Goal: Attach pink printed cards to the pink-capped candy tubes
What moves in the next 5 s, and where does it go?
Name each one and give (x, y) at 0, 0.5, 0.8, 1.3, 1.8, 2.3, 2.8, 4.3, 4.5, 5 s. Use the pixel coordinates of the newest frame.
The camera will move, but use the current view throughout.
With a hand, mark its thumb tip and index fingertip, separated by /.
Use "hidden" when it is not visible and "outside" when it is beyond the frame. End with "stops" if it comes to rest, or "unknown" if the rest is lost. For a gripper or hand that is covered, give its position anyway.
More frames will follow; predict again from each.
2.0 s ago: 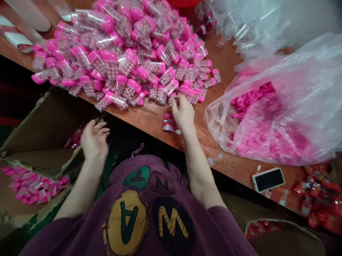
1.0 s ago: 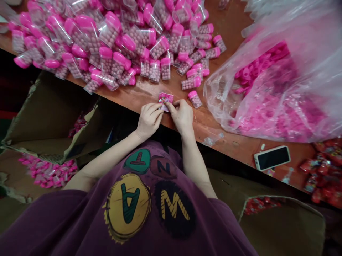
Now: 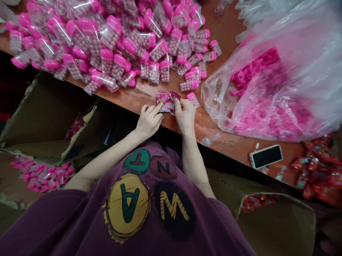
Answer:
pink-capped candy tube: (193, 100) (193, 100) (193, 100) (193, 100) (193, 100) (193, 100) (192, 100) (164, 119) stops
pink printed card: (174, 97) (167, 107) (172, 110) (154, 105) (161, 108) (173, 110) (156, 103) (154, 107) stops
left hand: (162, 116)/(163, 119) (168, 110)/(165, 112) (175, 113)/(171, 113) (155, 102)/(151, 110) (168, 108)/(161, 116) (174, 106)/(172, 116) (161, 99)/(156, 111) (156, 102)/(153, 116) (155, 101)/(153, 115) (163, 108)/(158, 119)
right hand: (175, 97)/(174, 108) (168, 112)/(167, 112) (171, 112)/(170, 120) (164, 103)/(169, 114) (164, 110)/(165, 117) (175, 112)/(175, 122) (193, 98)/(193, 96) (163, 122)/(171, 121) (163, 123)/(169, 122) (161, 123)/(168, 120)

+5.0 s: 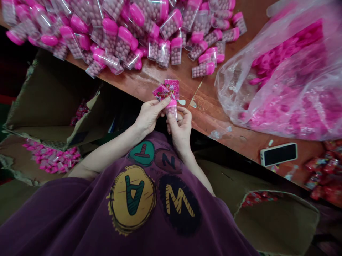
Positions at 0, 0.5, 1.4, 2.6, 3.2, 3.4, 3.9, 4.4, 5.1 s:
pink-capped candy tube: (172, 110) (170, 108) (169, 109) (168, 111) (168, 111) (167, 111) (149, 106) (67, 92) hidden
pink printed card: (162, 93) (161, 90) (160, 94) (164, 102) (166, 105) (165, 106) (149, 104) (68, 93) hidden
left hand: (173, 95)/(166, 107) (172, 91)/(167, 104) (172, 97)/(169, 105) (174, 104)/(170, 111) (174, 102)/(168, 113) (171, 103)/(167, 114) (153, 102)/(152, 110) (59, 95)/(72, 98) (164, 98)/(168, 98)
right hand: (170, 111)/(177, 109) (171, 109)/(171, 107) (165, 113)/(173, 108) (164, 116)/(173, 103) (167, 120)/(171, 102) (165, 118)/(169, 102) (148, 114)/(152, 101) (180, 73)/(175, 71) (173, 101)/(172, 92)

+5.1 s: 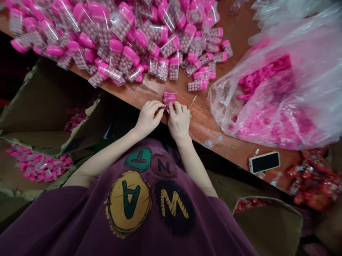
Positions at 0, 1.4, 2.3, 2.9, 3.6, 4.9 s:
pink-capped candy tube: (197, 85) (197, 85) (201, 86) (175, 120) (175, 120) (167, 120)
pink printed card: hidden (180, 112) (155, 99) (159, 103) stops
left hand: (162, 109)/(166, 109) (189, 112)/(176, 120) (157, 96)/(153, 103) (161, 101)/(156, 113) (163, 102)/(158, 113) (169, 109)/(168, 117)
right hand: (170, 111)/(169, 103) (187, 114)/(181, 121) (197, 83)/(207, 75) (181, 113)/(168, 117) (171, 123)/(180, 115) (162, 126)/(173, 115)

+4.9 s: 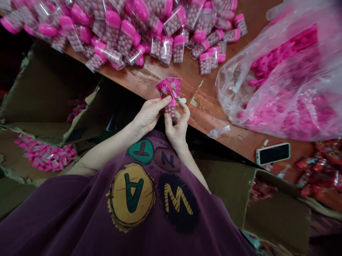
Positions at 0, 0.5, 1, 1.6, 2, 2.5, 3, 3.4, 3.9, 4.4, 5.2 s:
pink-capped candy tube: (170, 106) (172, 104) (167, 105) (159, 100) hidden hidden hidden hidden hidden hidden hidden
pink printed card: (164, 89) (168, 92) (164, 95) (158, 99) hidden hidden hidden hidden hidden hidden hidden
pink-capped candy tube: (205, 63) (205, 63) (205, 63) (205, 63) (205, 63) (205, 63) (205, 63) (205, 63) (205, 63) (206, 63) (188, 104)
pink printed card: hidden hidden hidden hidden hidden (173, 87) (172, 94) (181, 93) (180, 93) (159, 77) (167, 89)
left hand: (174, 93)/(172, 103) (178, 100)/(174, 107) (172, 93)/(169, 104) (167, 100)/(162, 112) (95, 94)/(99, 97) (173, 89)/(169, 101) (174, 94)/(168, 103) (185, 97)/(177, 105) (182, 86)/(175, 97) (160, 78)/(155, 84) (170, 87)/(165, 95)
right hand: (165, 113)/(177, 102) (169, 110)/(178, 95) (169, 111)/(172, 101) (160, 108)/(162, 99) (173, 98)/(172, 85) (174, 99)/(170, 91) (179, 101)/(178, 94) (184, 97)/(178, 105) (183, 90)/(183, 107) (203, 71)/(208, 64) (192, 104)/(190, 94)

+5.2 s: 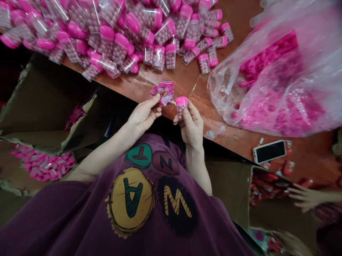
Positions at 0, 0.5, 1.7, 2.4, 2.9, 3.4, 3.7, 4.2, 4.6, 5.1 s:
pink-capped candy tube: (182, 107) (176, 111) (167, 112) (166, 113) (149, 104) hidden hidden hidden hidden hidden
pink printed card: (161, 95) (165, 98) (162, 97) (161, 99) (147, 101) hidden hidden hidden hidden hidden
pink-capped candy tube: hidden hidden hidden hidden hidden hidden (176, 59) (191, 82) (180, 92) (195, 94)
pink printed card: hidden hidden hidden hidden hidden hidden hidden hidden (169, 89) (181, 92)
left hand: (164, 92)/(159, 100) (167, 96)/(164, 105) (171, 96)/(163, 112) (170, 101)/(165, 113) (157, 106)/(152, 117) (105, 97)/(111, 98) (169, 105)/(172, 93) (169, 100)/(170, 104) (165, 101)/(167, 100) (167, 99)/(168, 99)
right hand: (185, 108)/(183, 98) (177, 113)/(181, 106) (167, 117)/(170, 107) (166, 118)/(171, 109) (152, 111)/(153, 104) (181, 61)/(173, 50) (168, 59)/(171, 55) (185, 84)/(187, 78) (172, 91)/(175, 97) (182, 90)/(184, 97)

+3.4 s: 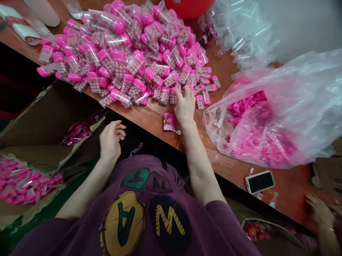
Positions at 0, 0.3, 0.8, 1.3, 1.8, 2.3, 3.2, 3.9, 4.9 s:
pink-capped candy tube: hidden (177, 97) (188, 116) (179, 123) (192, 128) (184, 125) hidden (183, 140) (184, 143)
pink printed card: hidden hidden hidden (170, 120) (180, 124) (175, 123) hidden (175, 130) (185, 140)
pink printed card: hidden hidden hidden hidden (167, 122) (165, 124) (155, 130) hidden hidden
left hand: (115, 123)/(120, 124) (169, 134)/(172, 123) (170, 130)/(170, 132) (166, 130)/(168, 129) (169, 129)/(169, 128) (166, 122)/(163, 128) (159, 110)/(157, 112) (174, 136)/(172, 139) (188, 147)/(184, 147)
right hand: (181, 100)/(175, 91) (170, 97)/(173, 93) (183, 117)/(185, 112) (172, 121)/(174, 126) (181, 123)/(183, 128) (177, 123)/(177, 127) unknown

